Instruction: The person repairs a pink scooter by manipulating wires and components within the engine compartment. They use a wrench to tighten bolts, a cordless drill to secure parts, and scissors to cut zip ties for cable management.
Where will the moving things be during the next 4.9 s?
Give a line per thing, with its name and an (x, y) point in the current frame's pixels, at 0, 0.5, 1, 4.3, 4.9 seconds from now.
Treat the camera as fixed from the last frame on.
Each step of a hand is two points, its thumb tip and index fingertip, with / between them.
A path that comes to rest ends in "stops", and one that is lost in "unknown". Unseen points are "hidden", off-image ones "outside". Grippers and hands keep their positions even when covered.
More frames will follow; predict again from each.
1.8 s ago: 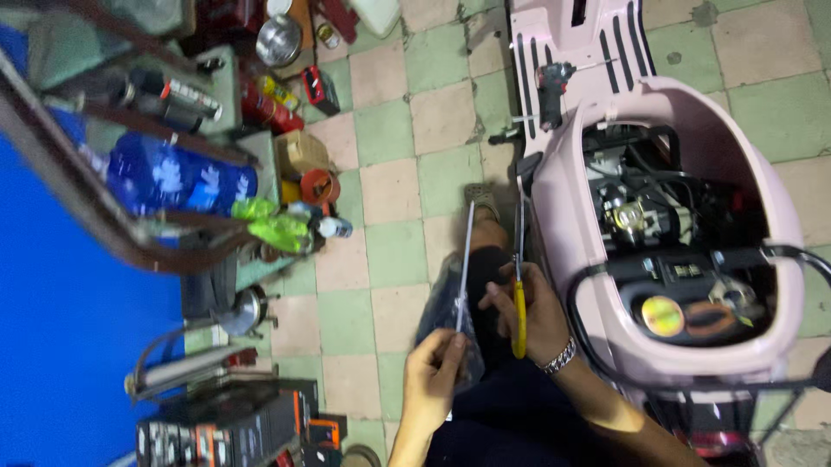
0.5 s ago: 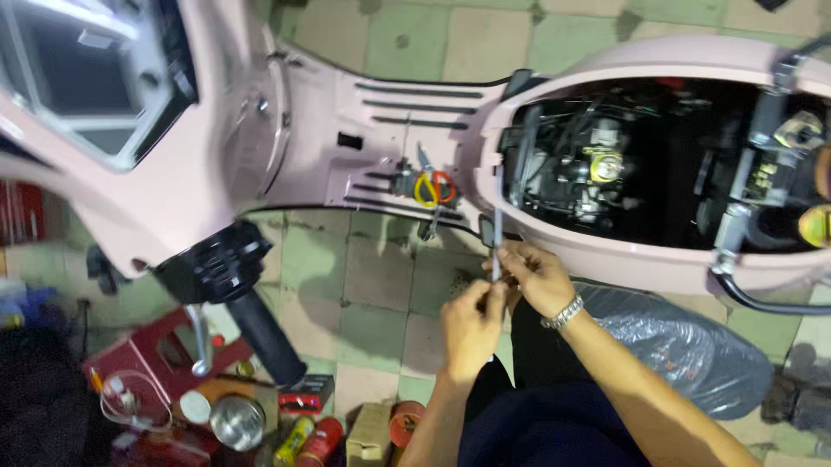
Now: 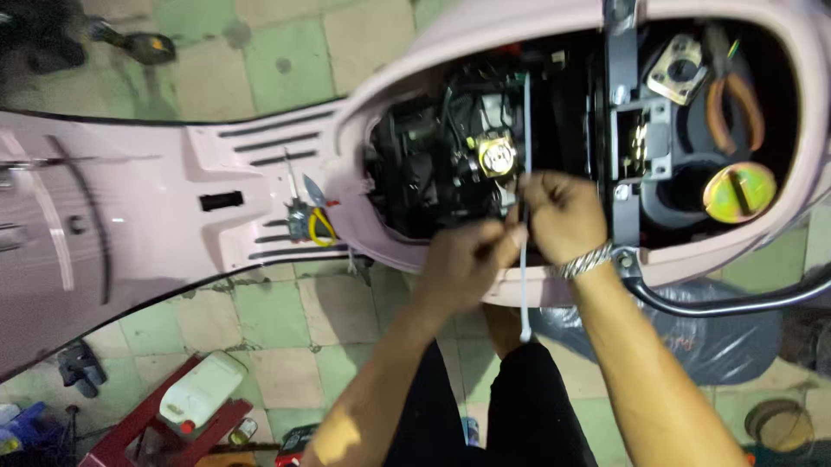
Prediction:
white zip tie: (526, 214) (565, 181) (556, 166) hidden hidden
left hand: (517, 237)/(504, 241) (490, 69)/(480, 52) (505, 61)/(503, 50) unknown
right hand: (525, 178)/(511, 196) (565, 141)/(548, 163) (558, 129)/(538, 146) (526, 81)/(523, 86) (503, 88)/(508, 92)

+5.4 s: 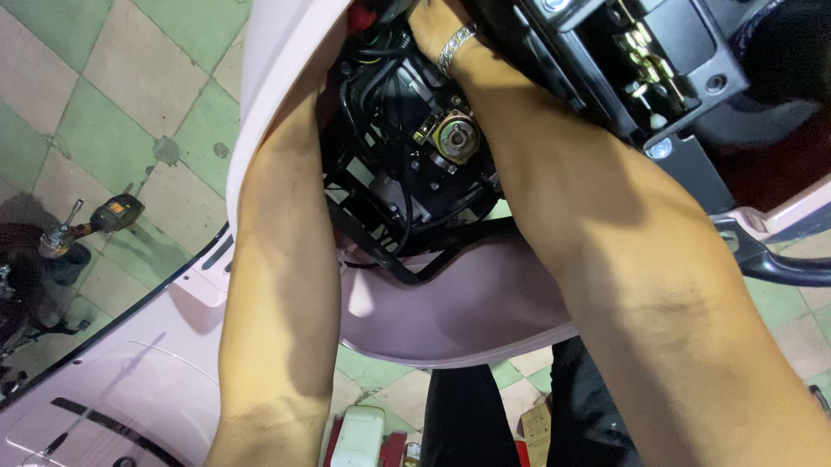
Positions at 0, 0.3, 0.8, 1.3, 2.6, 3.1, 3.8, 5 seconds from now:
white zip tie: hidden hidden hidden (441, 45) outside outside stops
right hand: outside/(418, 11) (414, 4)/(419, 18) (422, 9)/(427, 26) (443, 2)/(426, 15) outside outside outside outside/(435, 18)

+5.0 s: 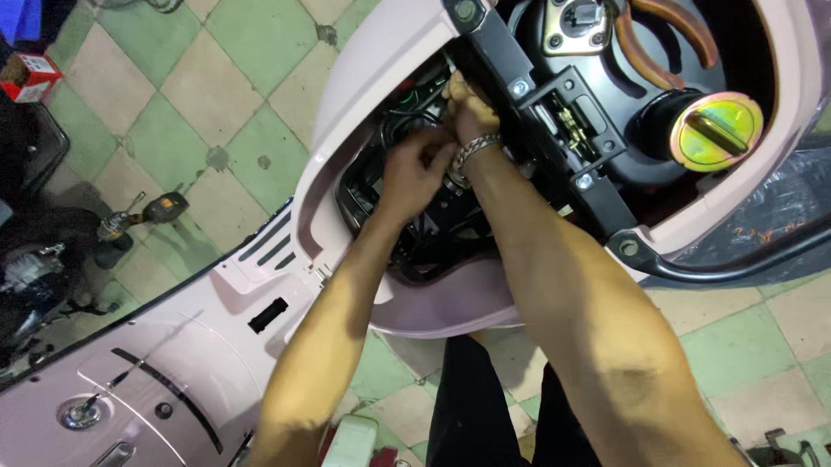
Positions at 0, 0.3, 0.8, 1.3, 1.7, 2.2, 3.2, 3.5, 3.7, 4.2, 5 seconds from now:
white zip tie: (452, 70) (462, 69) (470, 85) (466, 110) hidden hidden hidden hidden hidden hidden hidden
left hand: (451, 148)/(450, 136) (434, 119)/(451, 120) (459, 79)/(469, 71) (459, 70)/(467, 72) (389, 97)/(399, 103) unknown
right hand: (458, 76)/(452, 98) (466, 77)/(458, 98) (468, 97)/(466, 107) (469, 137)/(484, 135) (458, 176)/(482, 149) (453, 193)/(458, 167) (461, 202)/(464, 183) (462, 206)/(464, 196) (465, 213)/(467, 201) (481, 184)/(493, 167) (419, 296)/(426, 273)

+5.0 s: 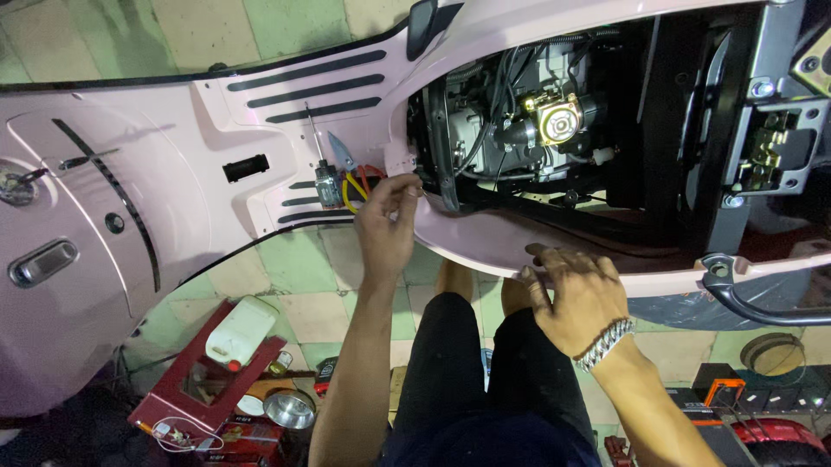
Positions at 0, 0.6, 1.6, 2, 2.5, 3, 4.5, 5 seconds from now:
black rubber hose: (470, 156) (477, 150) (427, 185) (390, 115) (480, 150) (480, 150) (518, 113) hidden
left hand: (412, 188)/(415, 178) (382, 190)/(383, 178) (414, 211)/(411, 196) (423, 212)/(407, 190) (424, 214)/(427, 201) (441, 202)/(442, 191) (538, 138)/(533, 131) (589, 88)/(568, 60)
right hand: (528, 272)/(535, 250) (506, 234)/(502, 211) (407, 189)/(393, 160) (387, 180)/(398, 125) (460, 230)/(477, 216) (527, 253)/(549, 262) (578, 231)/(594, 237) (573, 240)/(588, 242)

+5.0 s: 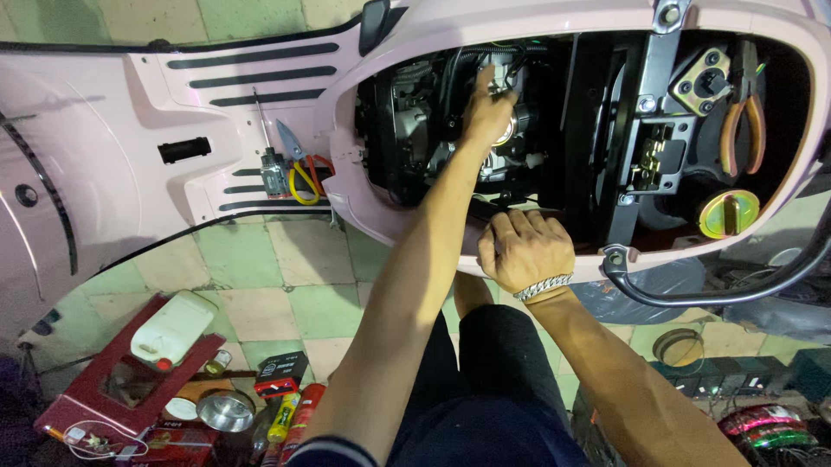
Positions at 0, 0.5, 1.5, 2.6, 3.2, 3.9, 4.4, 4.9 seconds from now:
wire with white connector: (534, 160) (534, 160) (534, 160) (534, 160) (534, 160) (534, 160) (530, 151) (501, 143)
left hand: (514, 96)/(497, 69) (497, 82)/(492, 81) (466, 86)/(467, 65) (369, 146)/(369, 132) (521, 192)/(522, 186) (501, 161)/(489, 159) (502, 177)/(500, 166) (488, 74)/(482, 63)
right hand: (487, 227)/(500, 230) (487, 226)/(499, 225) (490, 226)/(501, 227) (495, 214)/(509, 225) (497, 210)/(512, 219) (497, 206)/(512, 216) (538, 129)/(529, 133) (527, 119)/(519, 128)

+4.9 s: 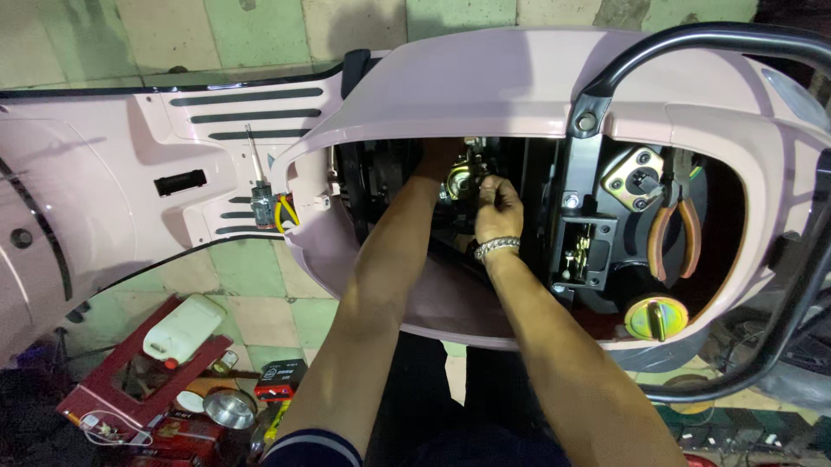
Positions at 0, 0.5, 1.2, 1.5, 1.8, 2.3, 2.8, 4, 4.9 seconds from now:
wire with white connector: (483, 183) (462, 198) (523, 149) (524, 149) (475, 168) (465, 154) hidden hidden hidden
left hand: (470, 117)/(464, 105) (444, 189)/(444, 184) (442, 215)/(429, 221) (437, 194)/(438, 178) (439, 182)/(444, 168) (427, 152)/(425, 142) (430, 181)/(425, 152) (430, 159)/(435, 147) (419, 167)/(428, 160)
right hand: (487, 178)/(482, 184) (463, 199)/(452, 203) (484, 133)/(483, 143) (470, 140)/(471, 133) (454, 167)/(449, 183) (454, 161)/(454, 163) (462, 158)/(472, 142) (451, 145)/(448, 126) (446, 133)/(448, 114)

